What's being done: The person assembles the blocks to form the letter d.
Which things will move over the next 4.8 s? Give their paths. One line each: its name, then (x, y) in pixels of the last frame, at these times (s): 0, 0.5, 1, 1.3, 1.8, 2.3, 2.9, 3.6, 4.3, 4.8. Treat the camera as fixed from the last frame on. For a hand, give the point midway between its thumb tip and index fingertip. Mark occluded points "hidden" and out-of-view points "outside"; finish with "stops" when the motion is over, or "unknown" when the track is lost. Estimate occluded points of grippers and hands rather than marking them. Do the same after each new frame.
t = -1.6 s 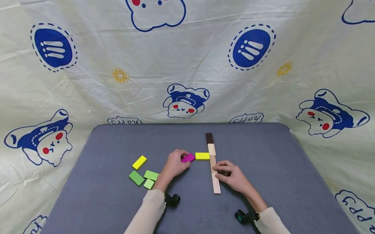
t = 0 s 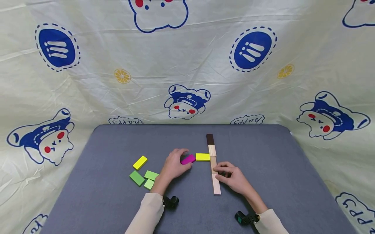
yellow rectangular block: (140, 162) (140, 162) (140, 162) (140, 162) (140, 161) (142, 159) (158, 161) (172, 167) (173, 171) (177, 173)
left hand: (196, 156) (179, 152) (151, 154) (148, 156) (150, 159) (152, 157) (168, 160) (182, 166) (180, 167) (185, 170)

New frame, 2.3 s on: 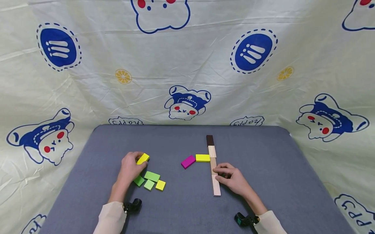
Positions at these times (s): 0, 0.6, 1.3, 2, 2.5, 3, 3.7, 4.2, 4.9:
yellow rectangular block: (142, 159) (158, 162) (173, 168) (173, 172) (177, 174) stops
left hand: (152, 158) (168, 160) (182, 167) (180, 168) (185, 170) (188, 171) (189, 171) (189, 170) (176, 169)

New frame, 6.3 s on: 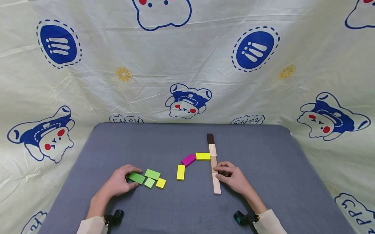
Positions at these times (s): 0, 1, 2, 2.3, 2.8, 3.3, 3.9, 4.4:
green rectangular block: (137, 177) (148, 175) (177, 187) (180, 190) (181, 190) stops
left hand: (148, 176) (159, 175) (186, 186) (188, 189) (187, 188) (185, 188) (187, 187) (187, 185)

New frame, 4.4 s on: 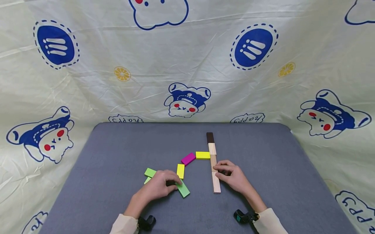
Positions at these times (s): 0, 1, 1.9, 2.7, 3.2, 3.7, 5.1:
light green rectangular block: (150, 173) (150, 173) (149, 171) (147, 170) (149, 168) (151, 167) (165, 175)
left hand: (186, 185) (159, 170) (159, 171) (159, 169) (161, 167) (163, 168) (176, 174)

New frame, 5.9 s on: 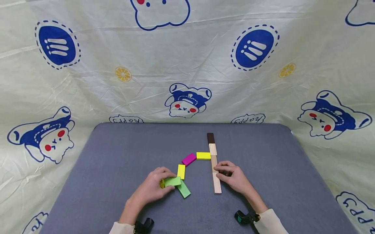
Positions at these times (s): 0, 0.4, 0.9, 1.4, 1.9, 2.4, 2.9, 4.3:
light green rectangular block: (173, 182) (177, 186) (184, 190) (187, 193) (189, 195) (193, 197) (196, 198) (199, 199)
left hand: (182, 181) (187, 185) (193, 190) (196, 192) (199, 194) (202, 197) (205, 198) (207, 199)

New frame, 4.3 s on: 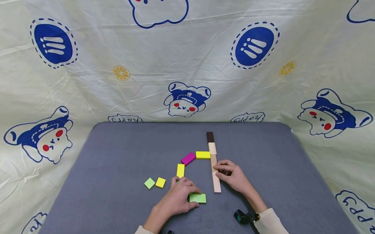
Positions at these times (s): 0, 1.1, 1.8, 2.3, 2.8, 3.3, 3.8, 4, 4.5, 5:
left hand: (207, 198) (204, 190) (191, 182) (179, 180) (168, 180) (165, 180) (164, 181) (163, 181) stops

